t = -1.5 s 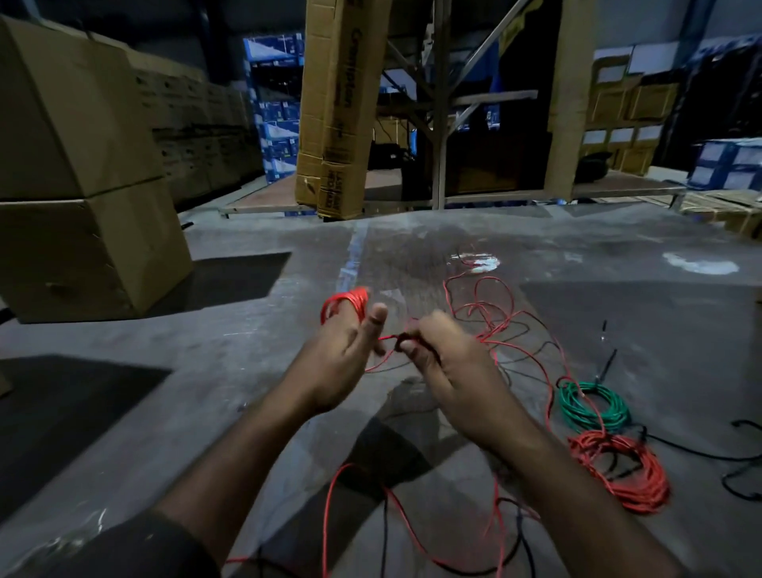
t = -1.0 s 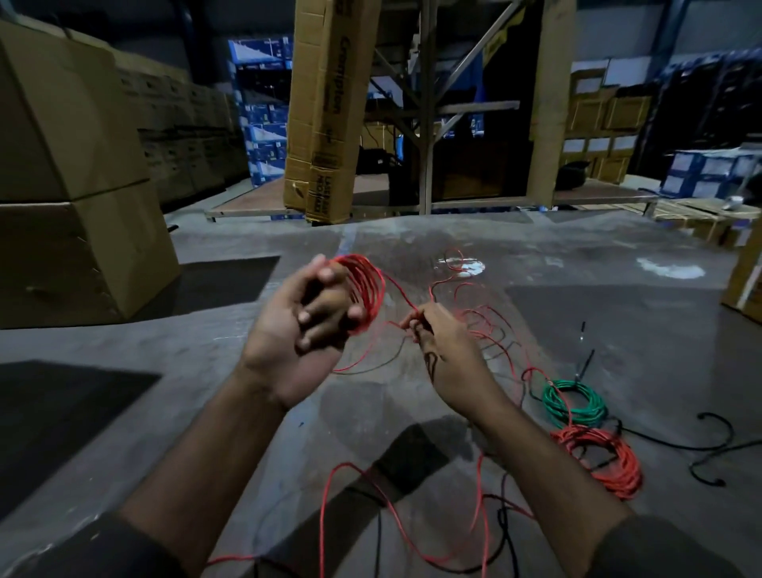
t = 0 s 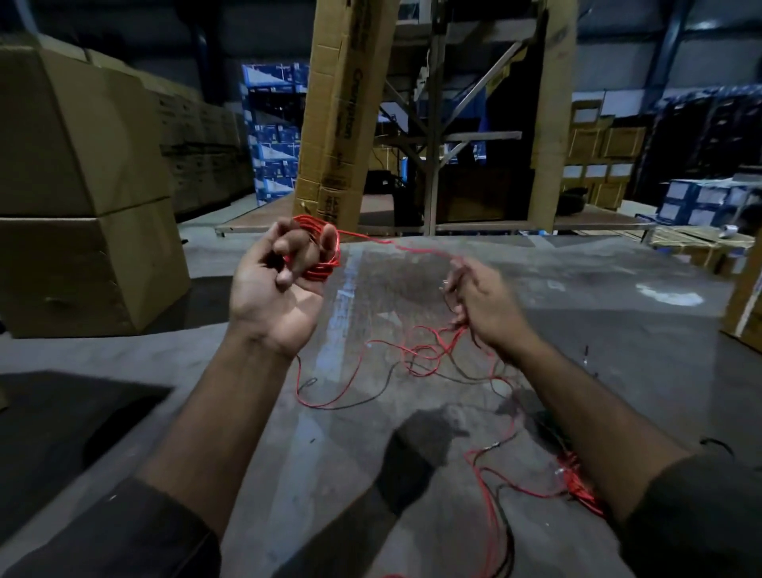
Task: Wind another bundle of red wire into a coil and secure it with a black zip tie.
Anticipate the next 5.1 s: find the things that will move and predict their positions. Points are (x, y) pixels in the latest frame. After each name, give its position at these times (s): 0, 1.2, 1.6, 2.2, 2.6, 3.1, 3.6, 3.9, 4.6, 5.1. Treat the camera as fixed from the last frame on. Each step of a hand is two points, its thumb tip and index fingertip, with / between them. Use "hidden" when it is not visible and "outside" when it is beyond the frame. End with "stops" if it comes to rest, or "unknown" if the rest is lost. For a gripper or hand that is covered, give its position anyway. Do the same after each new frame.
red wire bundle: (317, 248) (319, 248) (279, 230) (367, 306) (372, 264) (274, 236) (402, 317) (336, 260) (306, 251) (315, 289)
left hand: (285, 223)/(292, 225) (296, 211)/(323, 201) (245, 201)/(262, 200) (382, 297)/(381, 332) (326, 225)/(354, 251) (291, 229)/(312, 233) (378, 285)/(406, 303) (304, 237)/(316, 242) (270, 229)/(276, 236) (343, 296)/(340, 322)
right hand: (459, 264)/(448, 283) (430, 347)/(439, 370) (415, 328)/(430, 345) (483, 232)/(469, 278) (429, 266)/(445, 299) (407, 348)/(418, 379) (439, 297)/(449, 326) (444, 333)/(448, 362) (448, 341)/(432, 338) (414, 373)/(409, 374)

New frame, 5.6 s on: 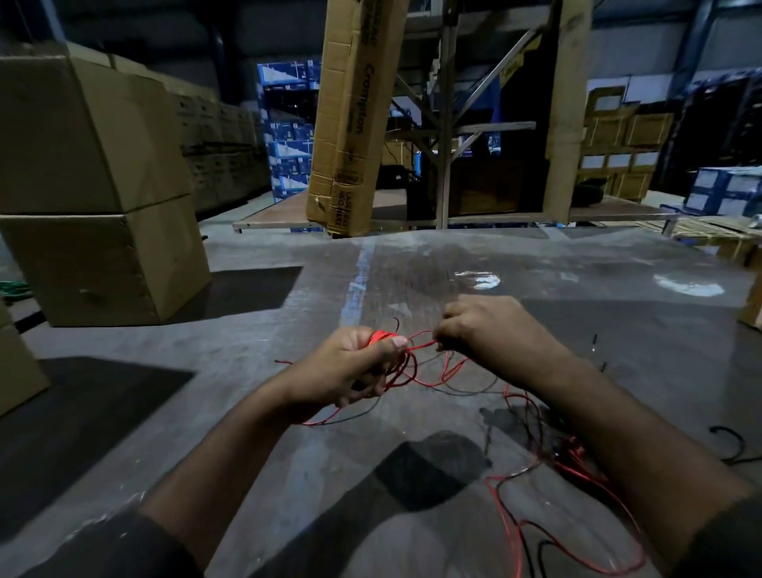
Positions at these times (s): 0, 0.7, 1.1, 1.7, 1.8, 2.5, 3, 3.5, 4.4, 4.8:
red wire bundle: (391, 353) (353, 338) (394, 325) (400, 364) (407, 368) (425, 365) (410, 365) (413, 366) (412, 374) (421, 372)
left hand: (404, 340)/(386, 368) (373, 333)/(349, 364) (369, 302)/(374, 318) (384, 338)/(375, 371) (389, 342)/(385, 377) (410, 340)/(428, 363) (379, 330)/(388, 353) (392, 338)/(399, 367) (390, 341)/(415, 374) (395, 340)/(404, 382)
right hand: (439, 349)/(434, 339) (445, 344)/(445, 344) (420, 354)/(411, 357) (437, 331)/(413, 301) (433, 328)/(393, 322) (442, 337)/(421, 362) (422, 331)/(397, 357) (432, 337)/(401, 357) (445, 379)/(436, 374) (445, 350)/(442, 346)

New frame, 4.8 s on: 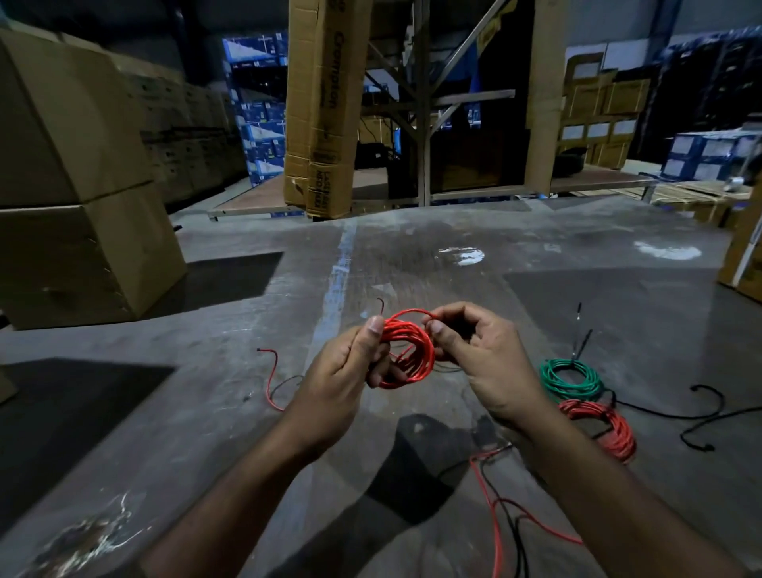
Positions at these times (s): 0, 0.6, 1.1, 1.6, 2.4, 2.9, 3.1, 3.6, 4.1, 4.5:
red wire bundle: (405, 352) (399, 354) (394, 354) (397, 338) (419, 362) (406, 366) (406, 365) (411, 360) (429, 393) (470, 390)
left hand: (376, 320)/(388, 363) (368, 317)/(393, 330) (362, 323)/(396, 338) (364, 323)/(388, 355) (383, 336)/(407, 371) (374, 344)/(400, 368) (374, 342)/(399, 361) (381, 336)/(392, 363) (420, 339)/(428, 402) (442, 327)/(458, 401)
right hand: (429, 327)/(426, 323) (416, 350)/(413, 348) (422, 349)/(427, 347) (393, 391)/(386, 367) (497, 301)/(495, 310) (442, 331)/(445, 331) (439, 334)/(426, 335) (427, 352)/(413, 353) (446, 351)/(446, 372) (489, 344)/(483, 366)

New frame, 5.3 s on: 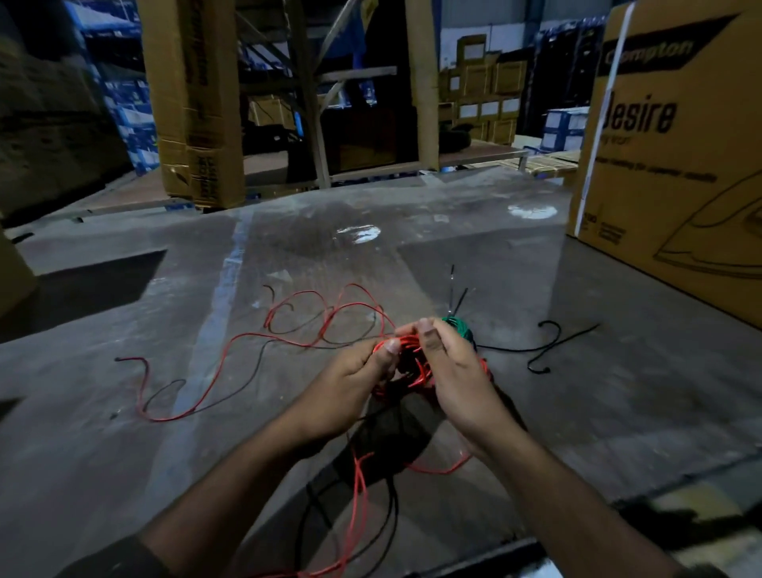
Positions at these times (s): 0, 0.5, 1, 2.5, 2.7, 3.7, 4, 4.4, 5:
red wire bundle: (405, 361) (450, 332) (410, 332) (258, 323) (260, 324) (266, 333) (282, 337) stops
black zip tie: (530, 349) (508, 349) (498, 315) (278, 366) (279, 368) (259, 290) (288, 291) stops
left hand: (402, 333)/(395, 370) (439, 306)/(450, 349) (398, 300)/(396, 334) (225, 303)/(248, 341) (237, 310)/(258, 318) (249, 302)/(267, 312) (265, 302)/(284, 312) stops
right hand: (423, 320)/(397, 337) (521, 336)/(515, 335) (517, 315)/(519, 321) (252, 330)/(274, 331) (254, 331)/(277, 332) (274, 286)/(272, 289) (303, 291)/(296, 278) (303, 288)/(299, 291) (297, 296)/(295, 292)

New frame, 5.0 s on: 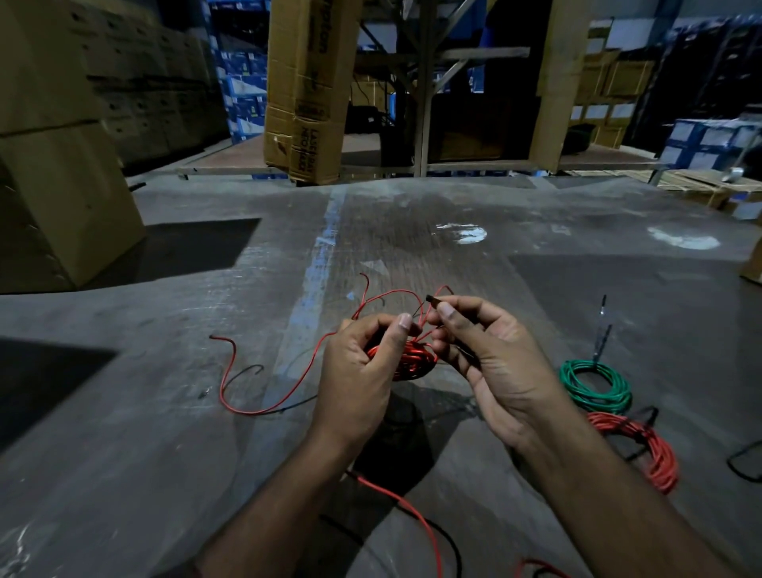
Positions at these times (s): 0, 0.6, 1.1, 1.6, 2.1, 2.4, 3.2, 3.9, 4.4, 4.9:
red wire bundle: (412, 359) (415, 360) (415, 362) (414, 363) (424, 372) (415, 364) (364, 360) (432, 341) (723, 426) (754, 356)
black zip tie: (432, 301) (433, 303) (428, 308) (433, 349) (445, 359) (455, 307) (416, 351) (446, 300) outside outside
left hand: (406, 311)/(420, 328) (408, 312)/(421, 327) (408, 313)/(421, 328) (407, 315)/(419, 328) (418, 324)/(429, 339) (412, 326)/(419, 345) (349, 298)/(357, 317) (402, 317)/(436, 311) (463, 356)/(479, 347) (461, 368)/(476, 351)
right hand: (440, 308)/(437, 303) (440, 312)/(434, 304) (435, 317)/(429, 309) (421, 326)/(427, 327) (430, 315)/(424, 312) (495, 287)/(494, 289) (487, 282)/(479, 288) (466, 347)/(462, 329) outside outside

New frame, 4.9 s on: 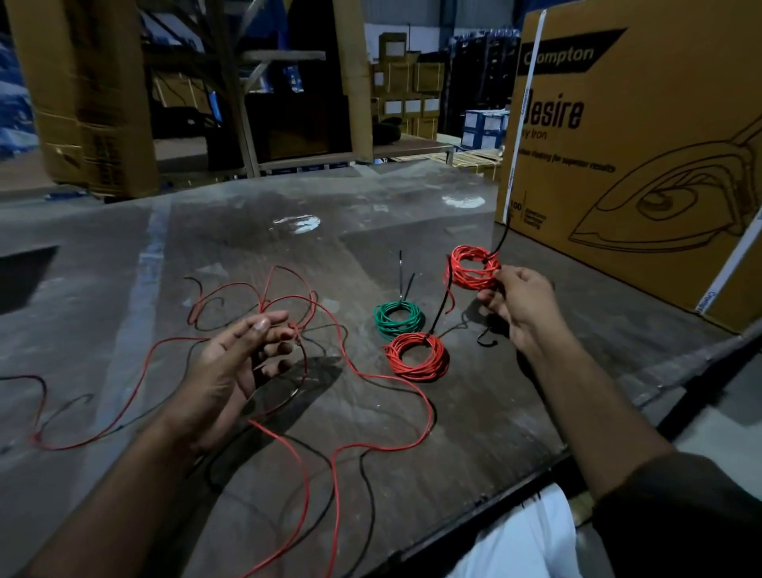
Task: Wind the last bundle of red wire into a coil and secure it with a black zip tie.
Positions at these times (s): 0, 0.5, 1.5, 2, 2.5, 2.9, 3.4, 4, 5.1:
red wire bundle: (473, 268) (441, 304) stops
black zip tie: (502, 236) (436, 259) (427, 258) stops
red wire bundle: (327, 316) (327, 316) (280, 322) (279, 303) (265, 331) (252, 337) (126, 153) (106, 338) (179, 252)
left hand: (263, 324)/(287, 312) (266, 326)/(289, 315) (249, 334)/(257, 329) (268, 335)/(277, 344) (167, 329)/(173, 316) (231, 325)/(238, 335) outside (16, 177)/(38, 154) (19, 243)/(74, 290)
right hand: (499, 270)/(494, 271) (455, 292)/(456, 297) (292, 331)/(303, 317) (325, 247)/(325, 250) (295, 297)/(295, 305) (279, 361)/(276, 366) (230, 153)/(229, 155) (105, 311)/(88, 281) (270, 227)/(268, 253)

